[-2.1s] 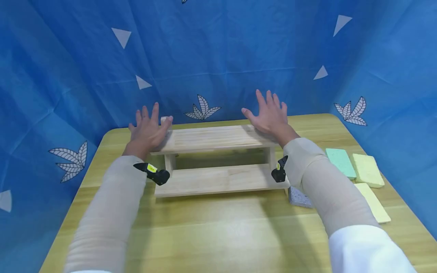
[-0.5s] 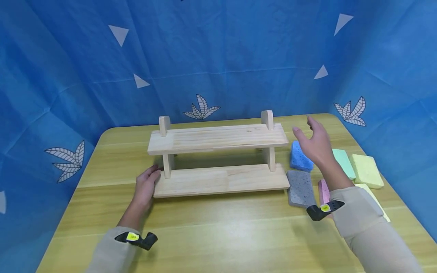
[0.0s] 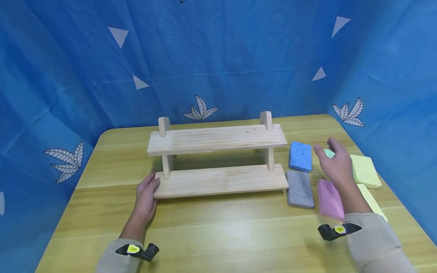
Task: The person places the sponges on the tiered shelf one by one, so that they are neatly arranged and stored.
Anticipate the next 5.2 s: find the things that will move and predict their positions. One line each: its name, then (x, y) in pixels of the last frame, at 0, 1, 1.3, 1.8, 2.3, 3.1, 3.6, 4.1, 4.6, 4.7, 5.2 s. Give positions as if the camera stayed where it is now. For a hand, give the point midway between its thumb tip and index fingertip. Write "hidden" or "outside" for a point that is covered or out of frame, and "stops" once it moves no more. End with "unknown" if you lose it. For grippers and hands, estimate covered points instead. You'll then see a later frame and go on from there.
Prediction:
yellow sponge: (371, 202) (371, 202) (371, 202) (365, 201) (365, 202) (359, 190) (334, 168) (296, 151) (250, 143) (240, 143) (209, 144)
right hand: (324, 140) (370, 183) (377, 195) (372, 208) (373, 208) (369, 195) (342, 173) (305, 154) (257, 146) (249, 145) (218, 144)

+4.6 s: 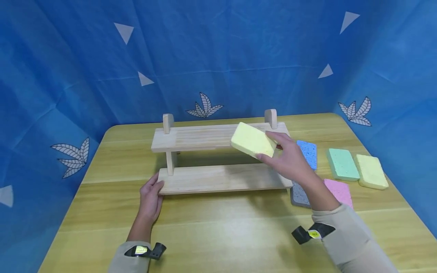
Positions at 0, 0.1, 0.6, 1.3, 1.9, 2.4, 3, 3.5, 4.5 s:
yellow sponge: (254, 142) (244, 141) (213, 142) (177, 144) (170, 139) stops
right hand: (262, 144) (253, 143) (221, 142) (186, 141) (181, 137) (182, 138) (201, 134) (221, 133) (271, 136)

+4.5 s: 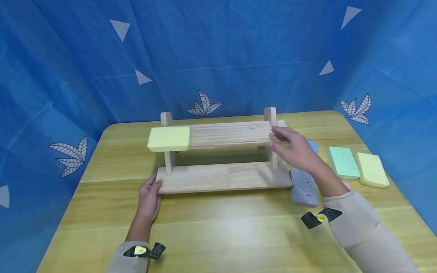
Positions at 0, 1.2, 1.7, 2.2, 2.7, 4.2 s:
yellow sponge: (372, 170) (372, 170) (372, 170) (372, 170) (372, 167) (371, 156)
right hand: (270, 135) (349, 150) (370, 163) (380, 173) (375, 177) (376, 166)

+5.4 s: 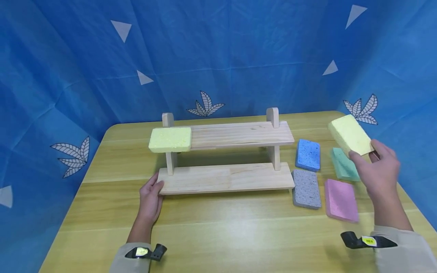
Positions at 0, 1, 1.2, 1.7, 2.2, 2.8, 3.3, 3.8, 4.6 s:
yellow sponge: (351, 136) (298, 134) (291, 136) (270, 136) (256, 137) (232, 137) (221, 138) (212, 137) (212, 137)
right hand: (361, 145) (312, 140) (304, 141) (283, 139) (268, 137) (245, 135) (233, 135) (225, 134) (237, 129)

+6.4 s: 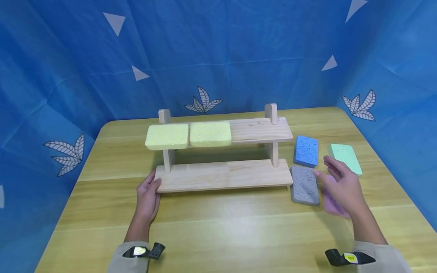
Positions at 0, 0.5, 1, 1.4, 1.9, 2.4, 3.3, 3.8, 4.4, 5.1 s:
pink sponge: (333, 203) (333, 203) (333, 203) (341, 196) (341, 197) (345, 190) (311, 149) (281, 132) (260, 130) (253, 130)
right hand: (321, 163) (340, 181) (345, 195) (342, 199) (343, 199) (347, 192) (313, 152) (286, 134) (267, 131) (260, 129)

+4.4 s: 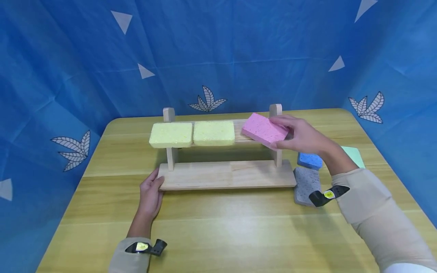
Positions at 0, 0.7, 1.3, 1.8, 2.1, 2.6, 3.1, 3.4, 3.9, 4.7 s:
pink sponge: (264, 130) (258, 130) stops
right hand: (271, 132) (264, 129) (264, 126) (282, 121) (296, 124) (322, 144) (322, 171) (315, 181) (310, 189) (319, 189)

